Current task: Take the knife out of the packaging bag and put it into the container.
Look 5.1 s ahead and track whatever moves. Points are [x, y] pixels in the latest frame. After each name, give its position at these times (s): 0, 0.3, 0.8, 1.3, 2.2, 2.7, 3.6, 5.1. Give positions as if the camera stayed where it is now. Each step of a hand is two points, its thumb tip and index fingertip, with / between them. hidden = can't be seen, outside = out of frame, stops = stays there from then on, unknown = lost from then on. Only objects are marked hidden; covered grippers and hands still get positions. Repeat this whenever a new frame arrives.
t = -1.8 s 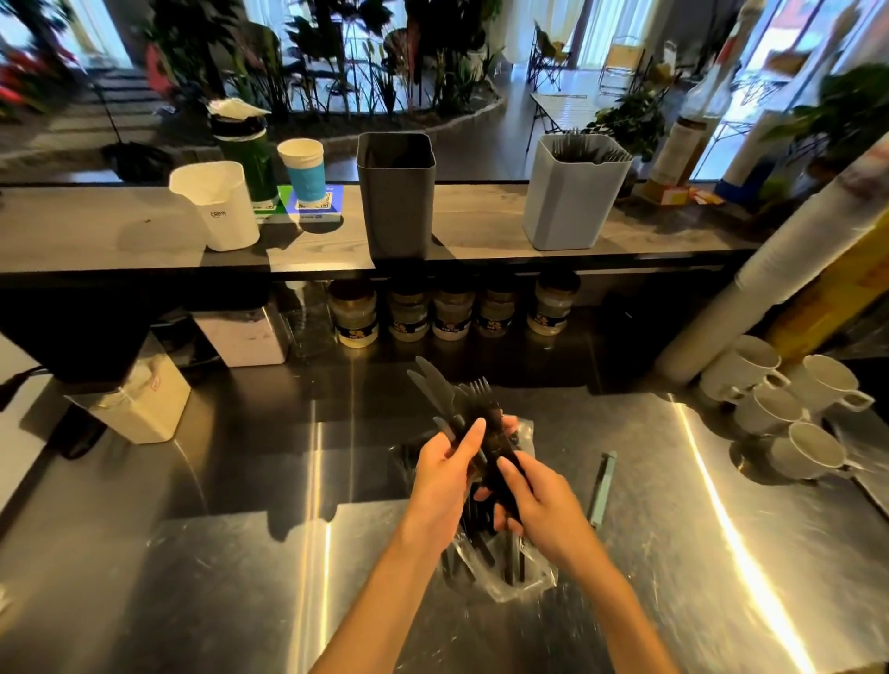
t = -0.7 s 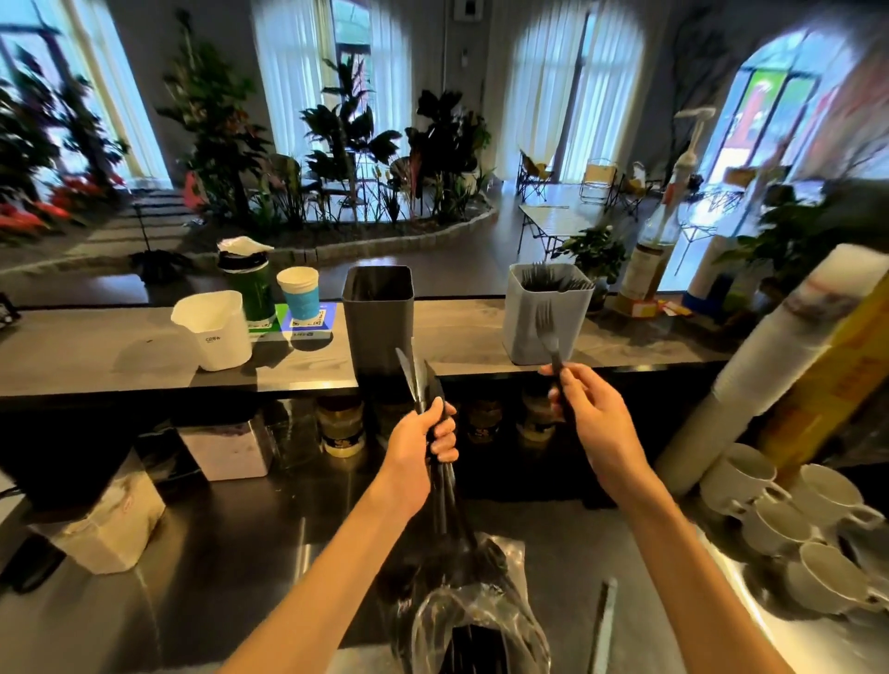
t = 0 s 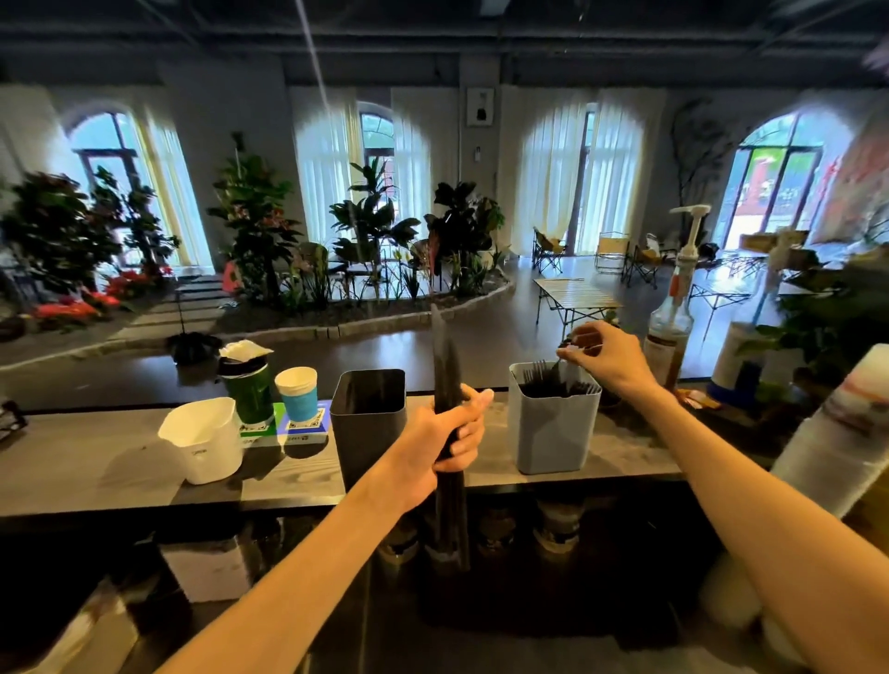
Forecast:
bunch of black plastic knives: [447, 410] [442, 407] [388, 403] [367, 342] hidden hidden hidden hidden
left hand: [495, 397]/[469, 427] [494, 411]/[487, 420] [442, 406]/[422, 388] [410, 336]/[402, 331] [374, 558]/[376, 544] outside outside outside
right hand: [561, 356]/[577, 338] [481, 302]/[466, 280] [403, 353]/[401, 338] [380, 303]/[378, 288] [418, 563]/[421, 569] outside outside outside

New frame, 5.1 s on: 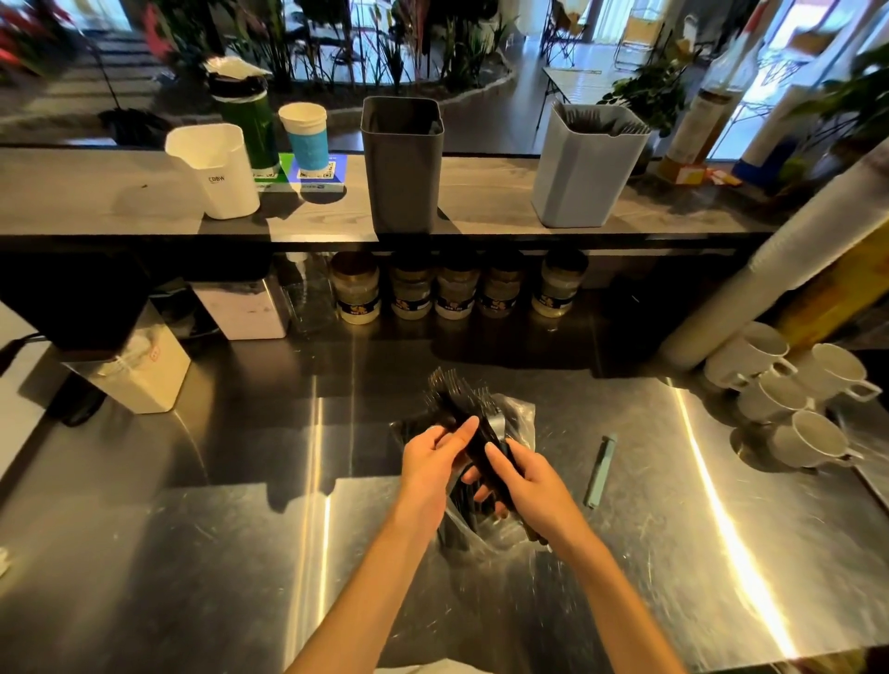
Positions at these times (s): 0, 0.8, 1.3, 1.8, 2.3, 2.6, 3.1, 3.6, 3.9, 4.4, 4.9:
clear plastic cutlery bag: [479, 486] [479, 486] [479, 486] [479, 486] [479, 486] [479, 486] [479, 486] [479, 486] [479, 486] [479, 486] [480, 458]
thick bunch of black plastic forks: [475, 434] [467, 432] [462, 420] [459, 412] [506, 362] [549, 264] outside [603, 114] [603, 114] hidden hidden
left hand: [477, 426]/[473, 443] [488, 408]/[485, 420] [482, 368]/[466, 399] [496, 386]/[483, 413] [533, 406]/[548, 389] [573, 306]/[569, 296] [641, 21]/[652, 28] [569, 99]/[568, 78] [560, 114]/[567, 92] [523, 304]/[527, 316] [456, 485]/[455, 467]
right hand: [486, 447]/[471, 453] [481, 456]/[471, 454] [534, 436]/[484, 447] [533, 380]/[504, 385] [500, 351]/[486, 321] [546, 256]/[544, 235] outside [609, 110]/[617, 69] [609, 97]/[606, 101] [555, 332]/[541, 347] [479, 499]/[494, 478]

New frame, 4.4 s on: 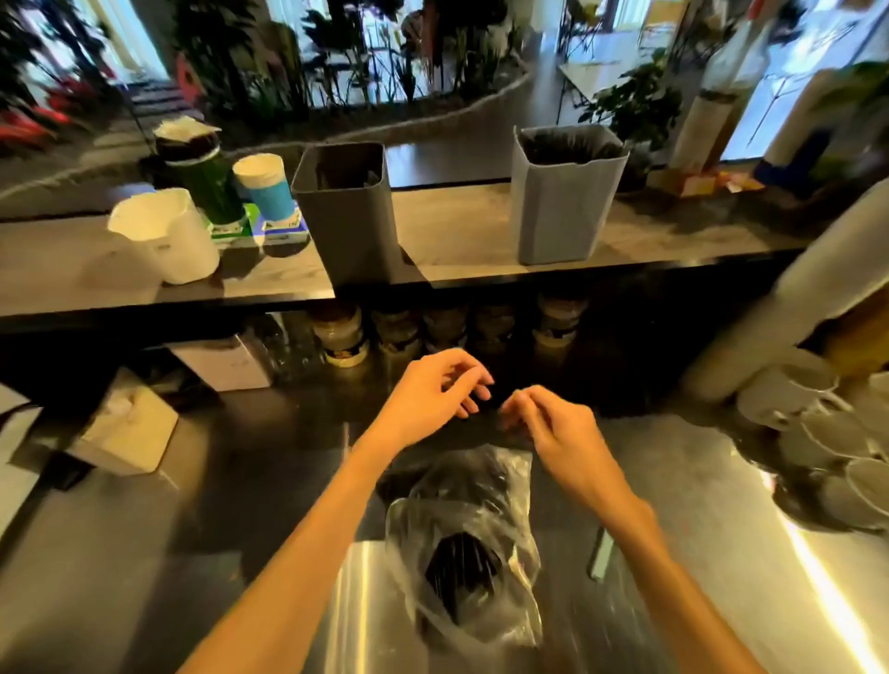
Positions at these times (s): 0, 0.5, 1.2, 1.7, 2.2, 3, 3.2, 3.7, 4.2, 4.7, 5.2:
clear plastic cutlery bag: [465, 549] [455, 533] [449, 552] [434, 571] outside stops
small bunch of black plastic knives: hidden hidden [462, 566] [472, 592] [416, 517] [393, 499] [393, 510] [395, 537] [437, 481] [381, 534] [389, 520]
small bunch of black plastic forks: hidden hidden hidden [441, 587] [390, 528] [375, 525] [377, 529] [374, 553] [347, 529] [352, 516] [350, 522]
black plastic fork: hidden hidden hidden hidden hidden [459, 498] [461, 492] [465, 479] [512, 443] [423, 478] [424, 468]
left hand: [479, 371]/[486, 383] [428, 566]/[431, 539] [424, 543]/[428, 527] [393, 509]/[403, 523] [412, 512]/[441, 507] [390, 495]/[417, 500] [405, 505]/[425, 499] [402, 513]/[430, 528] [361, 494]/[387, 506] [348, 481]/[394, 492] [358, 473]/[394, 473]
right hand: [520, 400]/[506, 417] [457, 579]/[478, 551] [474, 554]/[472, 569] [472, 594]/[479, 615] [425, 570]/[422, 551] [444, 498]/[425, 506] [411, 481]/[421, 474] [419, 478]/[411, 467] [475, 422]/[469, 422] [379, 481]/[372, 469] [366, 473]/[376, 466]

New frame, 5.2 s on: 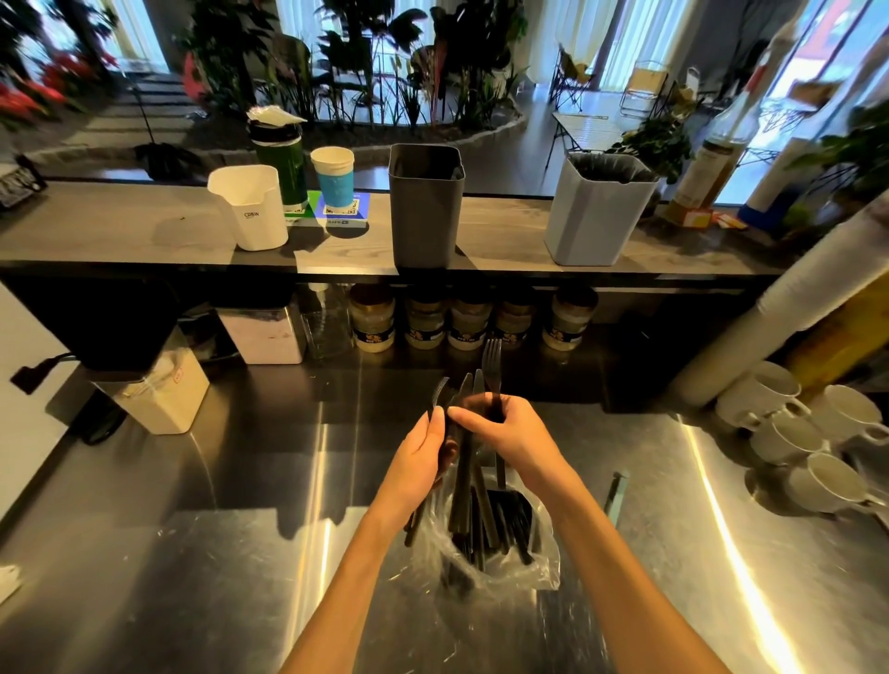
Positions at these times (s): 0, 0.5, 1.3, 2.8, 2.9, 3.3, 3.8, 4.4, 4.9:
small bunch of black plastic knives: [465, 452] [468, 354] [437, 83] hidden hidden hidden hidden hidden hidden
small bunch of black plastic forks: [432, 452] [411, 342] [387, 48] [429, 101] [460, 111] [525, 116] [647, 89] [675, 103] [606, 169]
black plastic fork: [497, 410] [516, 304] [506, 8] [481, 97] [482, 97] [530, 114] [650, 87] [677, 105] hidden
left hand: [441, 410]/[469, 415] [415, 330]/[433, 335] [437, 48]/[434, 42] [441, 53]/[460, 97] [461, 30]/[493, 106] outside/[563, 119] [653, 52]/[656, 92] [604, 108]/[620, 123] [586, 139]/[590, 143]
right hand: [449, 410]/[452, 409] [474, 309]/[478, 304] [448, 6]/[462, 0] [468, 62]/[475, 47] [482, 62]/[492, 60] [555, 60]/[568, 23] [667, 48]/[677, 38] [687, 86]/[692, 73] [622, 152]/[614, 141]

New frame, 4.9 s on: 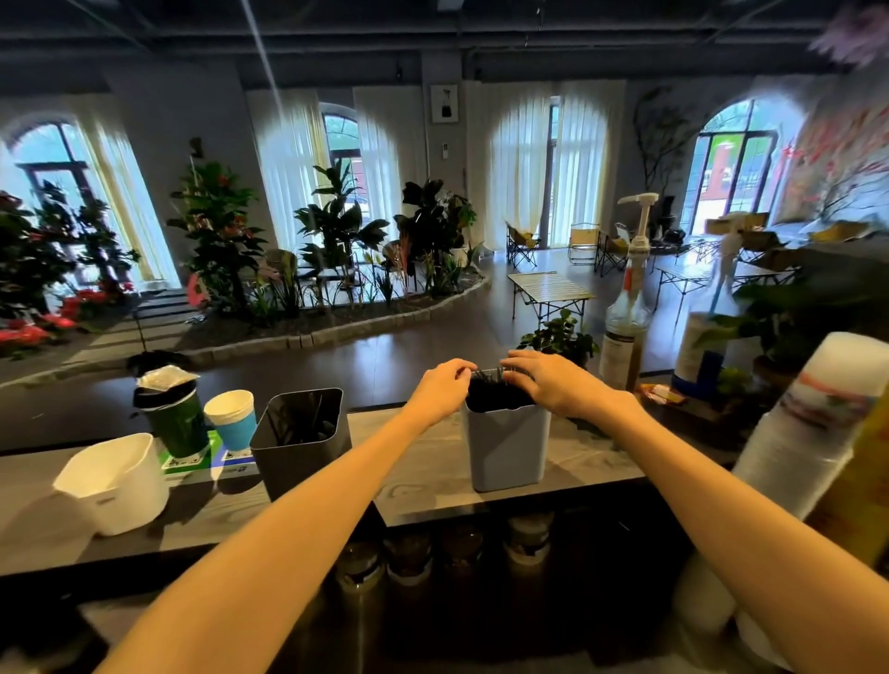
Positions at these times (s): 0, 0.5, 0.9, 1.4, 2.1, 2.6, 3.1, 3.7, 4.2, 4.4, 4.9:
left hand: [466, 368]/[475, 367] [421, 463]/[433, 466] outside outside outside outside outside outside outside outside outside
right hand: [504, 376]/[500, 361] [517, 449]/[503, 442] outside outside outside outside outside outside outside outside outside

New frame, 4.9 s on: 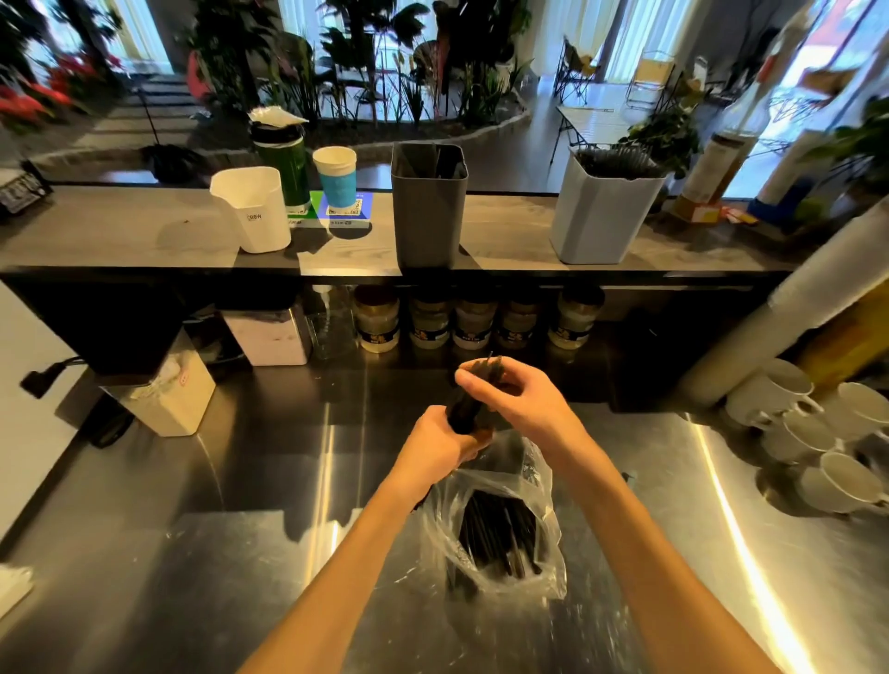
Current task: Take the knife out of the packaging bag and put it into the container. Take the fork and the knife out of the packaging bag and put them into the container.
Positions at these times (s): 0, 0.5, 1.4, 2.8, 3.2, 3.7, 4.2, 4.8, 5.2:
clear plastic cutlery bag: [496, 521] [496, 521] [496, 521] [496, 521] [496, 521] [490, 490] [490, 489] [496, 493] [502, 503]
thick bunch of black plastic knives: [463, 417] [452, 323] [417, 160] [431, 163] stops
left hand: [492, 431]/[483, 438] [480, 359]/[487, 349] [376, 143]/[403, 128] [419, 178]/[419, 168] [463, 473]/[470, 482] [459, 496]/[471, 448] [439, 513]/[450, 458] [462, 506]/[464, 496] [458, 477]/[462, 477]
right hand: [458, 375]/[461, 372] [447, 291]/[449, 292] [405, 139]/[418, 129] [478, 210]/[480, 203] [496, 500]/[494, 508] [525, 497]/[532, 463] [502, 530]/[514, 512] [484, 543]/[501, 526] [502, 507]/[506, 519]

